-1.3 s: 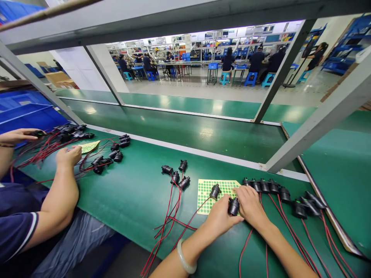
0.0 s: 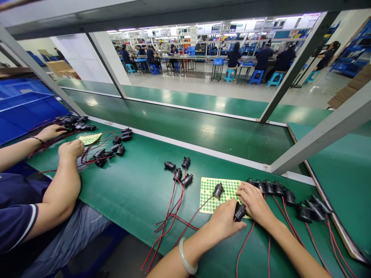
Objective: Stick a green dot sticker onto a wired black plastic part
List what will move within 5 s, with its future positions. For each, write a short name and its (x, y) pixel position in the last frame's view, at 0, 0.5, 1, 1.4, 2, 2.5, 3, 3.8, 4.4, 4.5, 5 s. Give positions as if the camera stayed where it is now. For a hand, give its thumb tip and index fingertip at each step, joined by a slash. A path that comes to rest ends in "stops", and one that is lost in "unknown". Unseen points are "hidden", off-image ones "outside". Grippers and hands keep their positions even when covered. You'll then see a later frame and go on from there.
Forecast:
black plastic part with red and black wires: (240, 212) (239, 211) (239, 211) (239, 211) (230, 190) (227, 190) (226, 189) (226, 189) (226, 179) (225, 179) (223, 181)
left hand: (247, 228)/(239, 209) (246, 226)/(238, 209) (247, 227)/(237, 210) (243, 222)/(239, 210) (231, 200)/(237, 190) (228, 199)/(236, 192) (228, 199)/(235, 192) (227, 198)/(233, 192) (230, 181)/(230, 174) (235, 185)/(230, 177) (227, 188)/(224, 171)
right hand: (240, 196)/(235, 196) (239, 195)/(236, 197) (239, 186)/(235, 180) (240, 185)/(236, 182) (241, 187)/(238, 185) (238, 187)/(234, 184) (238, 187)/(233, 186) (237, 188)/(232, 187) (254, 174)/(252, 179) (252, 175)/(250, 181) (239, 184)/(237, 191)

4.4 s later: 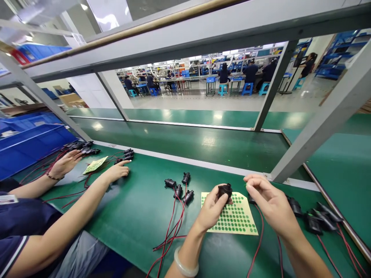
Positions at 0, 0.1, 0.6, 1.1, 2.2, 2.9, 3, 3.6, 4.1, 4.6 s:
black plastic part with red and black wires: (224, 192) (223, 192) (222, 194) (225, 195) (224, 195) (220, 195) (219, 195) stops
green dot sticker: hidden hidden hidden (229, 196) (227, 196) (223, 197) (222, 197) (219, 196) (218, 199) (218, 195)
left hand: (228, 194)/(228, 187) (232, 198)/(229, 189) (227, 201)/(222, 184) (226, 202)/(226, 187) (224, 201)/(222, 186) (220, 201)/(217, 186) (220, 200)/(216, 186) (219, 200)/(214, 185) (218, 201)/(212, 187) (219, 199)/(215, 185)
right hand: (248, 185)/(248, 191) (246, 187)/(246, 193) (235, 197)/(235, 204) (232, 195)/(231, 200) (231, 195)/(230, 199) (225, 195)/(226, 195) (225, 198)/(225, 195) (226, 205)/(219, 197) (225, 203)/(220, 193) (230, 202)/(221, 192)

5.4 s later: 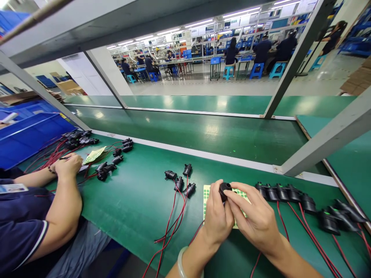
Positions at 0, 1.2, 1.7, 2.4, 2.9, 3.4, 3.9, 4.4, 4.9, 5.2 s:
black plastic part with red and black wires: (225, 191) (225, 190) (221, 188) (225, 192) (222, 192) (226, 196) (226, 197) (222, 194) (228, 199) (229, 201)
green dot sticker: hidden (226, 190) (222, 185) (228, 182) (222, 190) (226, 198) stops
left hand: (226, 198)/(223, 181) (228, 197)/(229, 182) (229, 192)/(225, 181) (240, 199)/(232, 184) (233, 199)/(225, 182) (237, 203)/(227, 185) (236, 203)/(228, 187) (231, 199)/(222, 186) (228, 205)/(226, 190) (225, 205)/(226, 190)
right hand: (236, 200)/(224, 193) (231, 194)/(228, 184) (236, 195)/(228, 187) (242, 197)/(233, 185) (247, 195)/(239, 187) (246, 204)/(238, 198) (239, 208)/(228, 203) (240, 201)/(235, 186) (236, 204)/(225, 187) (235, 206)/(224, 187)

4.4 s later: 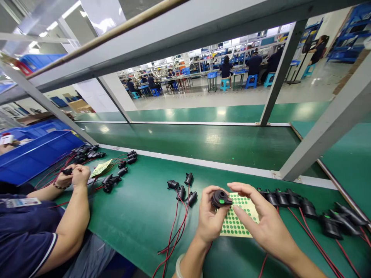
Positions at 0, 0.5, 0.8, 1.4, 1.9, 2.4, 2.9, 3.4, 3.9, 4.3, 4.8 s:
black plastic part with red and black wires: (220, 199) (226, 204) (226, 205) (222, 200) (225, 197) (226, 203) (270, 206) (354, 235) (256, 195) (252, 196) (250, 195)
green dot sticker: (221, 202) (222, 201) (223, 201) (224, 200) (222, 191) hidden hidden hidden hidden hidden hidden
yellow sheet of green dot stickers: (234, 215) (234, 215) (234, 215) (234, 215) (234, 215) (234, 215) (232, 218) (230, 214) (221, 212) stops
left hand: (228, 203)/(220, 192) (228, 210)/(224, 196) (224, 210)/(223, 195) (230, 204)/(222, 193) (232, 199)/(228, 190) (221, 192)/(229, 192) (227, 191)/(237, 197) (250, 225)/(245, 206) (236, 218)/(234, 202) (241, 221)/(237, 204) (235, 222)/(238, 216)
right hand: (235, 204)/(230, 190) (232, 207)/(222, 192) (231, 209)/(221, 192) (230, 201)/(222, 185) (231, 209)/(223, 185) (228, 211)/(220, 186) (265, 217)/(270, 176) (340, 240)/(330, 204) (251, 202)/(246, 182) (254, 201)/(249, 184) (254, 213)/(252, 212)

